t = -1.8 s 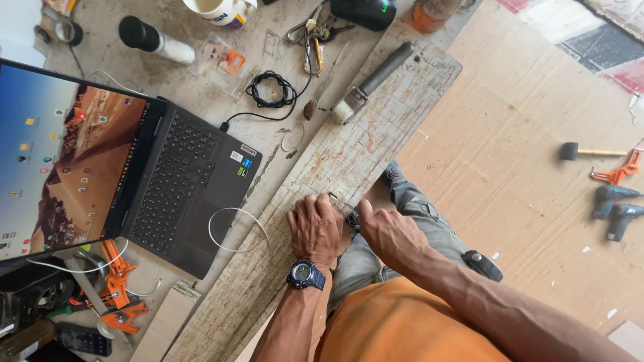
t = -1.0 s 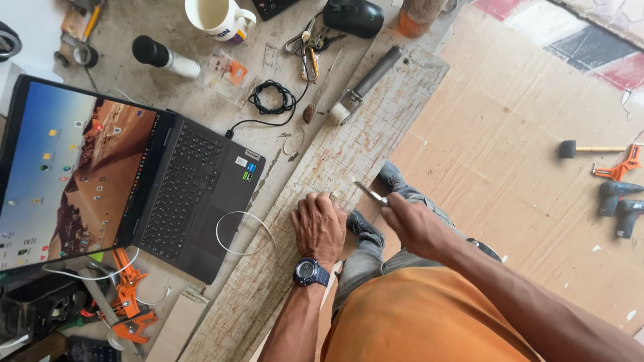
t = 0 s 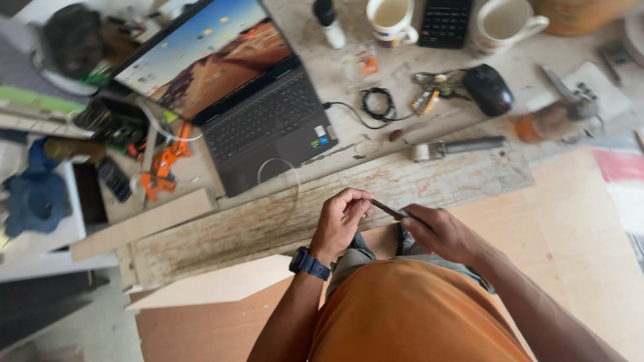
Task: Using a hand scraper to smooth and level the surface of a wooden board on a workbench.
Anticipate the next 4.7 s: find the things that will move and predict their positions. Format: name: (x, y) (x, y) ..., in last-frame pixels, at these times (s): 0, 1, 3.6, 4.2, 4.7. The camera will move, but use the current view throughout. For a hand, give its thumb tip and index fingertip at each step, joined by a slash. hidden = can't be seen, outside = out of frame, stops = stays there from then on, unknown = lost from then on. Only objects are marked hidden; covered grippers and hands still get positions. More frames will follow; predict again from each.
grey utility knife: (399, 215) (420, 195) stops
left hand: (367, 204)/(372, 199) (260, 194)/(259, 200) (641, 233)/(639, 230) (428, 184)/(420, 179) (434, 190)/(431, 180)
right hand: (406, 219)/(414, 235) (424, 221)/(428, 210) unknown

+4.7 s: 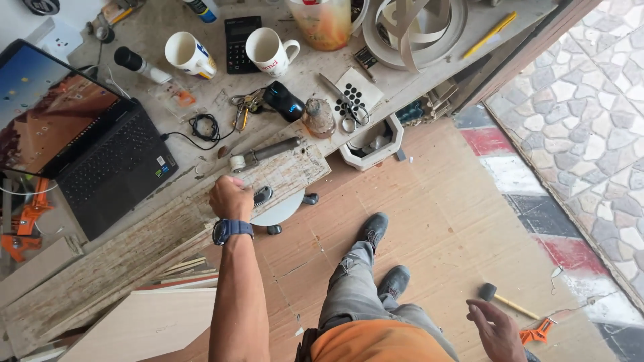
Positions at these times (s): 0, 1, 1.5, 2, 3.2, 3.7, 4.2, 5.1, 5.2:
left hand: (249, 192)/(244, 184) (379, 159)/(377, 152) (360, 148)/(355, 147) (365, 144)/(361, 145) (371, 271)/(375, 273) outside outside (69, 354)/(90, 340) (63, 334)/(87, 318)

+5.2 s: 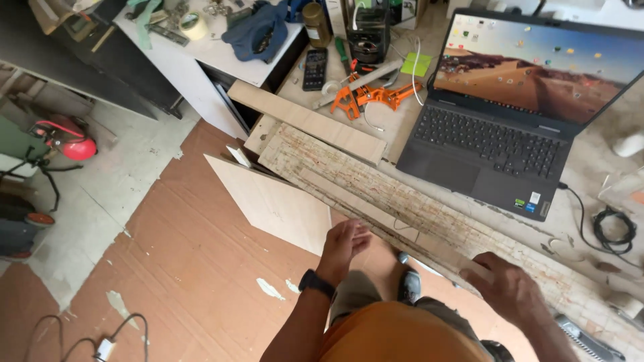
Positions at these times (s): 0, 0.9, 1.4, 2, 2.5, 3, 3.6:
grey utility knife: (584, 338) (584, 338) (584, 338) (584, 338) (584, 338) (562, 318) outside
long narrow wooden strip: (387, 220) (309, 83) (399, 208) (336, 132) (367, 216) (402, 245) (390, 233)
left hand: (354, 222)/(363, 223) (325, 92)/(349, 84) (378, 188)/(384, 184) (374, 127)/(380, 123) (393, 207)/(392, 230) (396, 226)/(397, 216) (397, 224)/(414, 219)
right hand: (464, 272)/(474, 268) (354, 190)/(369, 170) (508, 222)/(509, 218) (427, 206)/(440, 189) (458, 259)/(465, 240) (558, 316)/(585, 304) outside

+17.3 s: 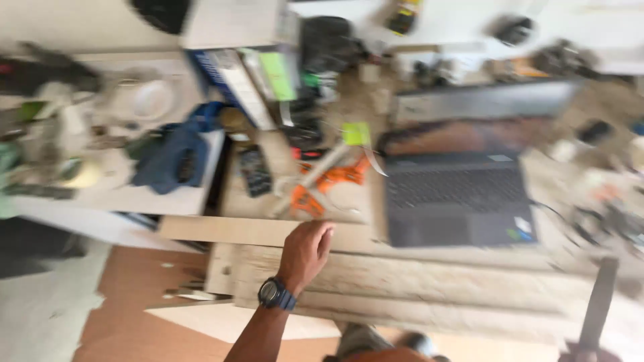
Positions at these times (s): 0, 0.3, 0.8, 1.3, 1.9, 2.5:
long narrow wooden strip: (402, 313) (402, 313) (415, 305) (423, 309) stops
flat metal file: (598, 307) outside outside outside (554, 339) (604, 312)
left hand: (329, 231)/(333, 227) (463, 323)/(489, 314) (487, 319)/(545, 338) (536, 336)/(536, 317) (533, 324)/(529, 311) (536, 325)/(534, 311)
right hand: (601, 351)/(584, 353) outside outside outside outside (608, 344)/outside

